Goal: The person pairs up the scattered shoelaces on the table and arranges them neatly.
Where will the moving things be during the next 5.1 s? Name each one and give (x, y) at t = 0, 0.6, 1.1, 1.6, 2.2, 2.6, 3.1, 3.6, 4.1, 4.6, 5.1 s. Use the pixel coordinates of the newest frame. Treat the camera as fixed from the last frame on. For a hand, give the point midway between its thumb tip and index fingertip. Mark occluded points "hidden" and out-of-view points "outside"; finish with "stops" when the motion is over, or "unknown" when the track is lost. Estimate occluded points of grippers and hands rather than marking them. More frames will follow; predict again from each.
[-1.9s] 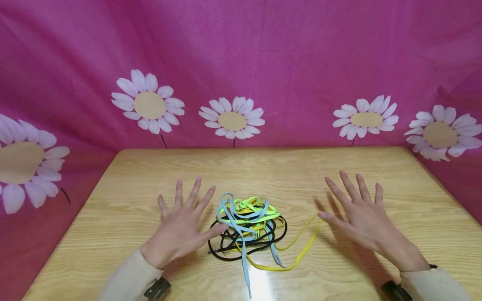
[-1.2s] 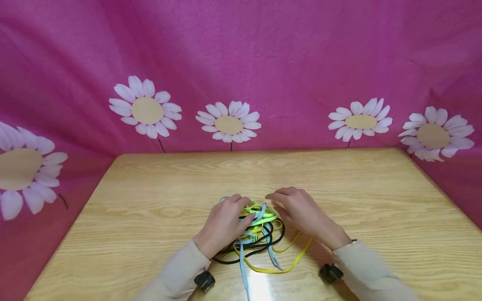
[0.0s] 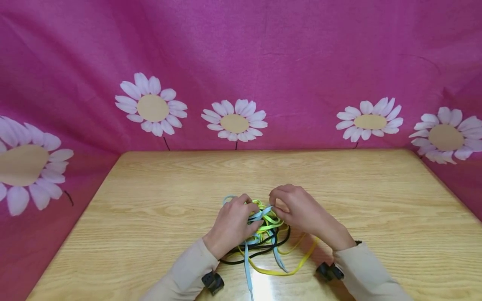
light blue shoelace: (264, 212) (282, 204) (287, 208) (290, 207) (253, 183) (256, 169) (263, 173) (275, 188) (276, 180) (274, 169) (272, 178)
left hand: (263, 214) (253, 211) (267, 225) (255, 221) (217, 185) (193, 174) (182, 172) (165, 184) (162, 175) (169, 167) (173, 177)
right hand: (274, 206) (299, 193) (298, 188) (304, 184) (327, 178) (344, 172) (364, 172) (399, 184) (401, 177) (384, 170) (375, 175)

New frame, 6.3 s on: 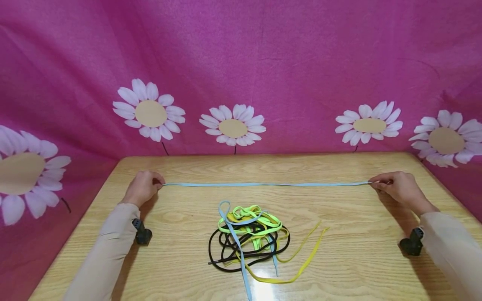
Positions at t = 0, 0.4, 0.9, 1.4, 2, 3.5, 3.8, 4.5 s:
light blue shoelace: (239, 223) (239, 223) (239, 223) (239, 223) (239, 223) (239, 223) (245, 221) (250, 212)
left hand: (168, 183) (167, 183) (167, 183) (167, 183) (179, 178) (227, 212) (227, 211) (215, 213)
right hand: (369, 181) (368, 181) (368, 182) (369, 181) (353, 179) (268, 207) (268, 210) (285, 202)

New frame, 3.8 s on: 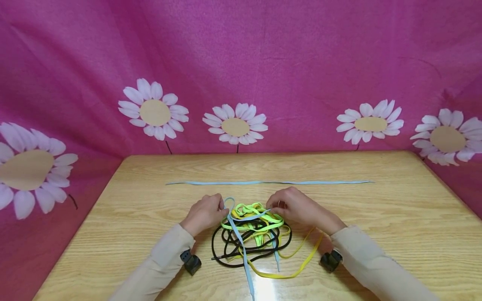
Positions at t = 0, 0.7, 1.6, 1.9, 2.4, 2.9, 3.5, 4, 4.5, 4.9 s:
light blue shoelace: (247, 218) (252, 209) (262, 195) (264, 199) (263, 196) (273, 193) (276, 190) (275, 187) (271, 185) (271, 186)
left hand: (229, 209) (218, 211) (205, 200) (199, 199) (190, 197) (182, 196) (174, 193) (172, 187) (172, 185) (172, 182)
right hand: (270, 208) (287, 200) (319, 189) (327, 188) (349, 188) (375, 185) (387, 186) (384, 184) (377, 182) (374, 182)

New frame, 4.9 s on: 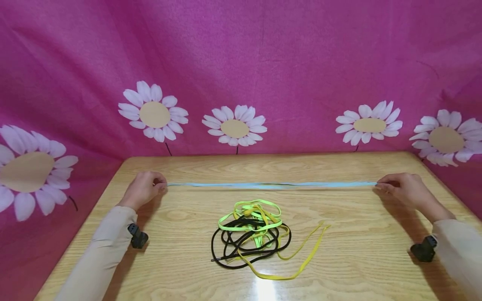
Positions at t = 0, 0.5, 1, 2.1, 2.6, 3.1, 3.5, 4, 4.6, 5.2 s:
yellow shoelace: (257, 274) (257, 274) (257, 274) (257, 274) (257, 274) (257, 274) (257, 274) (257, 274) (257, 274) (250, 267)
left hand: (172, 184) (172, 184) (172, 185) (171, 185) (174, 183) (192, 189) (214, 192) (236, 203) (242, 208) (241, 208)
right hand: (374, 183) (369, 184) (366, 183) (368, 182) (367, 180) (349, 181) (321, 188) (283, 203) (268, 220) (267, 221)

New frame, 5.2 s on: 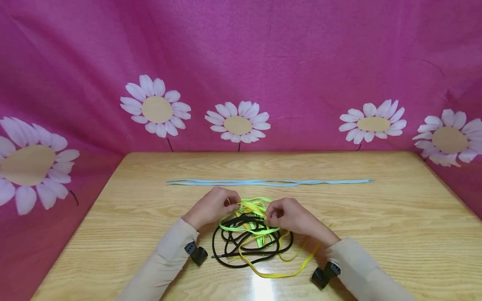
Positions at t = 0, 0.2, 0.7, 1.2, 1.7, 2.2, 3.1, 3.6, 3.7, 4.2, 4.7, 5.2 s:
yellow shoelace: (252, 264) (249, 250) (274, 196) (281, 189) (273, 184) (273, 184) (275, 193) (273, 187) (273, 187) (271, 193) (275, 204) (274, 205)
left hand: (244, 205) (241, 203) (232, 195) (210, 185) (189, 176) (178, 173) (175, 186) (175, 182) (176, 184) (176, 191) (172, 202) (173, 202)
right hand: (270, 219) (275, 212) (294, 196) (307, 190) (319, 187) (331, 185) (380, 196) (375, 188) (373, 187) (370, 192) (379, 202) (379, 203)

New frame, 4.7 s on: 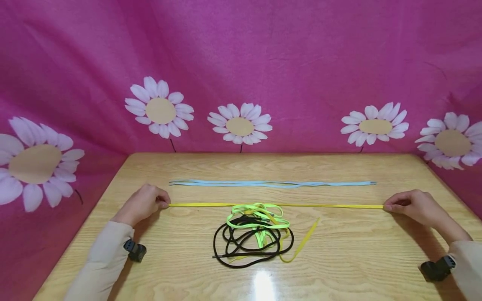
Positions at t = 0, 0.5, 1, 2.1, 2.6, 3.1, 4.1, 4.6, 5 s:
yellow shoelace: (276, 205) (276, 206) (273, 196) (270, 196) stops
left hand: (175, 202) (175, 202) (179, 192) (172, 192) (172, 192) (170, 192) (198, 190) (237, 206) (249, 216)
right hand: (381, 205) (381, 205) (369, 194) (371, 194) (371, 194) (370, 193) (335, 191) (292, 216) (286, 227)

